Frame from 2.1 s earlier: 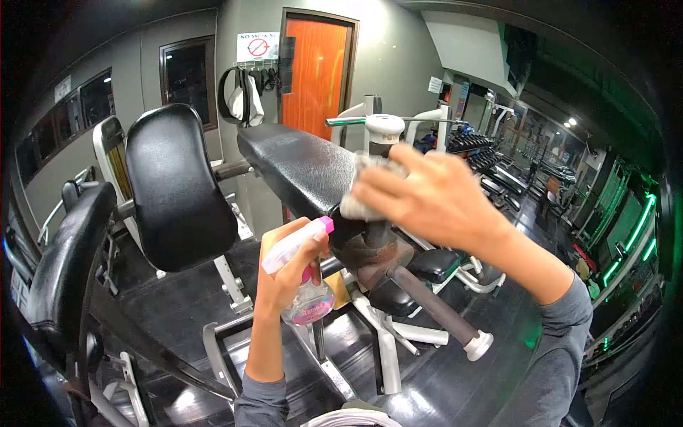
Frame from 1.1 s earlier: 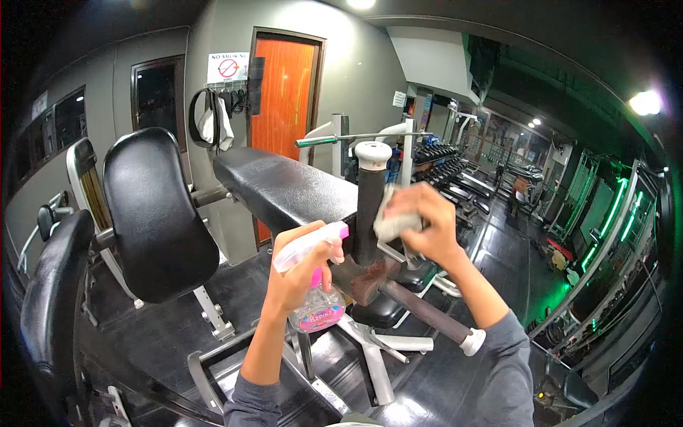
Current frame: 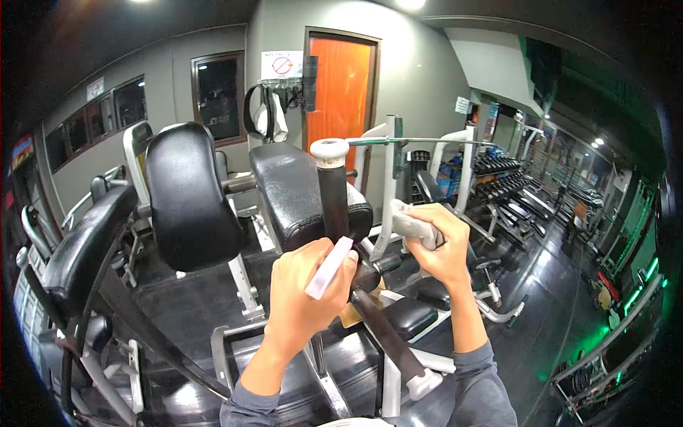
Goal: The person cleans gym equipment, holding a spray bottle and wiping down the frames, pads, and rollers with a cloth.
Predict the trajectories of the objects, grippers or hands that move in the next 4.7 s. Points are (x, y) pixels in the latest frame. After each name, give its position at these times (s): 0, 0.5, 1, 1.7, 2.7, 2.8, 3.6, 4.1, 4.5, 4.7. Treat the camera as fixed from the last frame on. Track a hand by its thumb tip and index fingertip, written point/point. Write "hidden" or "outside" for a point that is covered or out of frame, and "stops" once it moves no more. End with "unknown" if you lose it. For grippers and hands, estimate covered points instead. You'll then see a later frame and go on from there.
clear spray bottle with pink nozzle: (330, 272) (306, 316) (304, 321) (312, 322) (295, 322) (284, 323) (259, 322) (256, 329) (262, 332) (269, 332)
grey cleaning cloth: (414, 225) (364, 237) (372, 257) (387, 285) (389, 292) (384, 273) (344, 289) (319, 298) (356, 301) (378, 319)
left hand: (351, 252)/(335, 266) (319, 267)/(320, 277) (314, 277)/(319, 282) (313, 274)/(320, 287) (297, 276)/(313, 283) (286, 278)/(303, 285) (260, 288)/(275, 298) (263, 298)/(275, 309) (273, 305)/(284, 311) (281, 307)/(294, 316)
right hand: (409, 237)/(408, 214) (377, 243)/(361, 233) (389, 272)/(366, 254) (384, 294)/(380, 274) (395, 313)/(382, 293) (392, 295)/(375, 272) (318, 285)/(317, 277) (337, 311)/(325, 302) (375, 316)/(352, 296) (393, 330)/(361, 312)

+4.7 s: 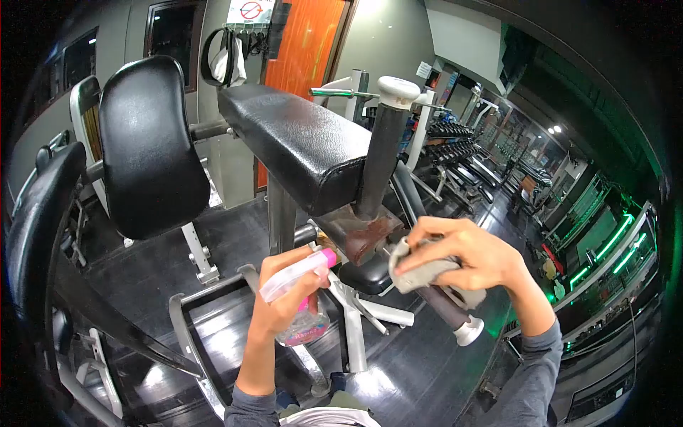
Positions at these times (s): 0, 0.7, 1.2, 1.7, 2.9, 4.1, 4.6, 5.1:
clear spray bottle with pink nozzle: (301, 305) (341, 315) (356, 344) (403, 376) (417, 368) (429, 385) (384, 318) (306, 133)
grey cleaning cloth: (425, 272) (473, 313) (391, 295) (435, 276) (472, 342) (470, 337) (501, 236) (476, 129)
left hand: (319, 272)/(325, 280) (369, 294)/(368, 299) (363, 307)/(358, 304) (413, 338)/(404, 340) (430, 329)/(421, 330) (448, 350)/(430, 346) (422, 228)/(409, 220) (374, 51)/(374, 80)
right hand: (439, 282)/(406, 267) (491, 316)/(456, 306) (404, 287)/(393, 278) (438, 286)/(426, 273) (478, 341)/(466, 338) (475, 329)/(467, 313) (501, 236)/(492, 212) (477, 132)/(455, 98)

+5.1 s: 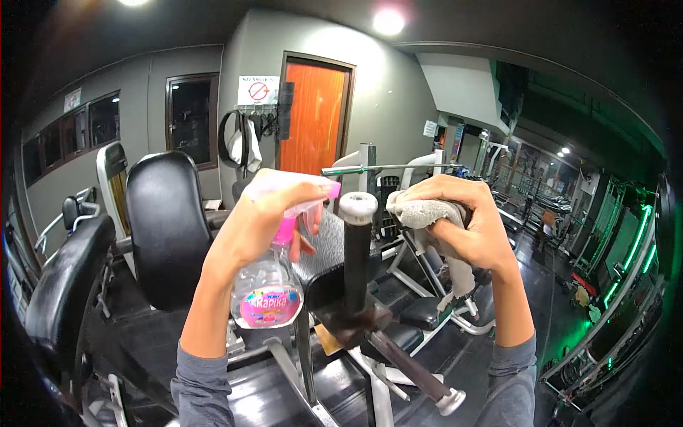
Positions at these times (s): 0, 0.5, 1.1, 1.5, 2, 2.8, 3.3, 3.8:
clear spray bottle with pink nozzle: (275, 262) (272, 266) (278, 281) (268, 306) (317, 365) (449, 408) (438, 322) (410, 298)
grey cleaning cloth: (432, 224) (377, 198) (362, 203) (389, 217) (433, 293) (466, 353) (446, 313) (407, 285)
left hand: (318, 185)/(330, 202) (309, 210)/(310, 241) (297, 227)/(308, 255) (290, 259)/(302, 279) (329, 327)/(335, 335) (448, 373)/(438, 377) (437, 294)/(432, 307) (402, 269)/(403, 288)
right hand: (435, 225)/(408, 199) (383, 205)/(351, 189) (376, 211)/(346, 204) (395, 227)/(373, 195) (439, 293)/(424, 275) (466, 346)/(454, 339) (449, 308)/(437, 302) (407, 280)/(394, 273)

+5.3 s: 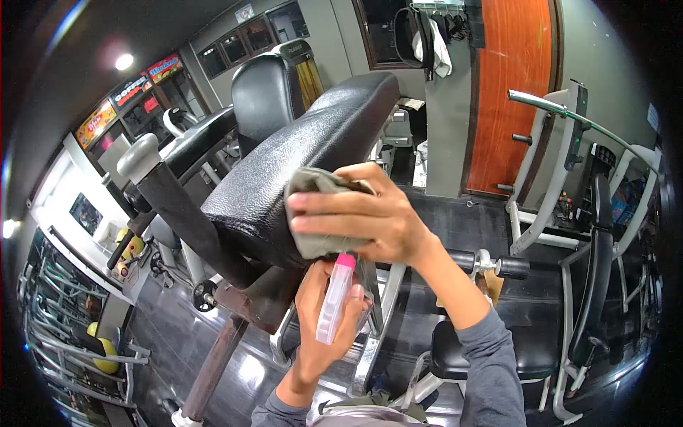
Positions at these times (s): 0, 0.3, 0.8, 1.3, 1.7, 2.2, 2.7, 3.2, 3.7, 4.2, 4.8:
clear spray bottle with pink nozzle: (339, 301) (352, 287) (358, 267) (364, 250) (358, 254) (359, 253) (370, 237) (398, 188) (409, 165) (412, 148) (412, 146)
grey cleaning cloth: (322, 211) (356, 159) (379, 190) (434, 214) (386, 158) (363, 138) (371, 150) (381, 125) (390, 114) (402, 94) (400, 91)
left hand: (355, 286)/(350, 279) (369, 271)/(367, 266) (372, 242)/(368, 245) (370, 221)/(372, 230) (366, 224)/(370, 228) (370, 229)/(373, 228) (385, 213)/(384, 214) (407, 166)/(407, 172) (408, 146)/(411, 149) (412, 133)/(412, 138) (412, 133)/(408, 139)
right hand: (337, 234)/(302, 218) (362, 191)/(340, 151) (382, 205)/(369, 167) (431, 206)/(438, 181) (384, 170)/(379, 140) (369, 165)/(357, 128) (372, 166)/(361, 138) (381, 144)/(373, 125) (391, 129)/(384, 110) (403, 106)/(396, 81) (406, 108)/(396, 80)

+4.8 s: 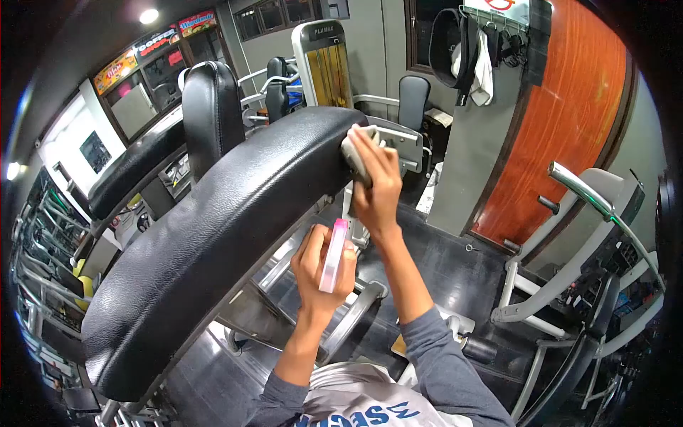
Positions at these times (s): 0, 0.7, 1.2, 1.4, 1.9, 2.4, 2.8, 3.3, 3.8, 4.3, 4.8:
clear spray bottle with pink nozzle: (334, 262) (337, 243) (319, 265) (321, 268) (287, 309) (273, 314) (267, 331) (242, 353) (220, 379) (202, 408) outside
grey cleaning cloth: (359, 153) (389, 213) (355, 187) (345, 202) (326, 231) (275, 259) (338, 243) (299, 252) (254, 292) (178, 371) (168, 383)
left hand: (341, 241)/(336, 245) (355, 225)/(337, 236) (335, 244)/(323, 254) (335, 245)/(326, 256) (303, 290)/(290, 295) (288, 294)/(276, 301) (279, 311)/(262, 322) (255, 339)/(244, 336) (228, 369)/(221, 365) (211, 402)/(207, 397) outside/(167, 424)
right hand: (363, 180)/(351, 135) (386, 224)/(391, 207) (356, 196)/(359, 166) (339, 220)/(347, 192) (320, 235)/(329, 216) (288, 279)/(275, 261) (337, 246)/(343, 223) (297, 257)/(303, 232) (261, 299)/(255, 274) (193, 383)/(171, 372) (176, 383)/(156, 381)

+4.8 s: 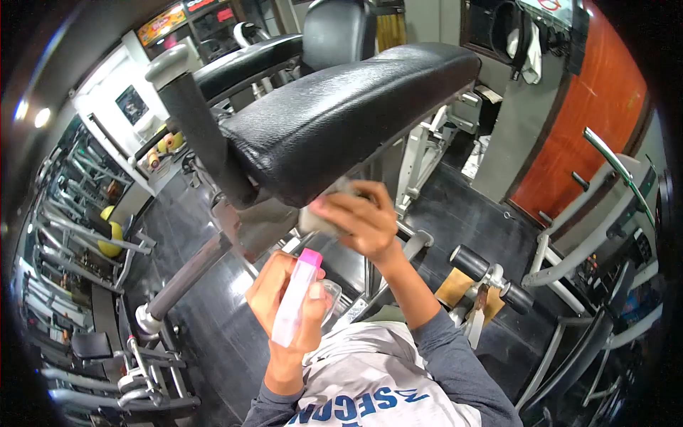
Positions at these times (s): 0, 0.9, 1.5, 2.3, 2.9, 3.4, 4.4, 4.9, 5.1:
clear spray bottle with pink nozzle: (307, 299) (276, 321) (370, 215) (360, 221) (356, 228) (354, 241) (358, 250) (359, 255) (354, 257)
grey cleaning cloth: (323, 213) (296, 234) (429, 217) (406, 160) (395, 167) (399, 192) (389, 197) (397, 214) (385, 226)
left hand: (318, 283)/(309, 273) (271, 310)/(282, 296) (379, 192)/(378, 201) (366, 196)/(364, 205) (360, 209)/(359, 214) (357, 224)/(357, 228) (360, 231)/(360, 237) (362, 236)/(363, 243) (358, 238)/(357, 243)
right hand: (326, 220)/(318, 202) (303, 245)/(286, 231) (426, 219)/(432, 200) (404, 170)/(413, 145) (386, 190)/(400, 156) (399, 200)/(406, 178) (382, 213)/(396, 188) (397, 217)/(402, 206) (383, 233)/(392, 217)

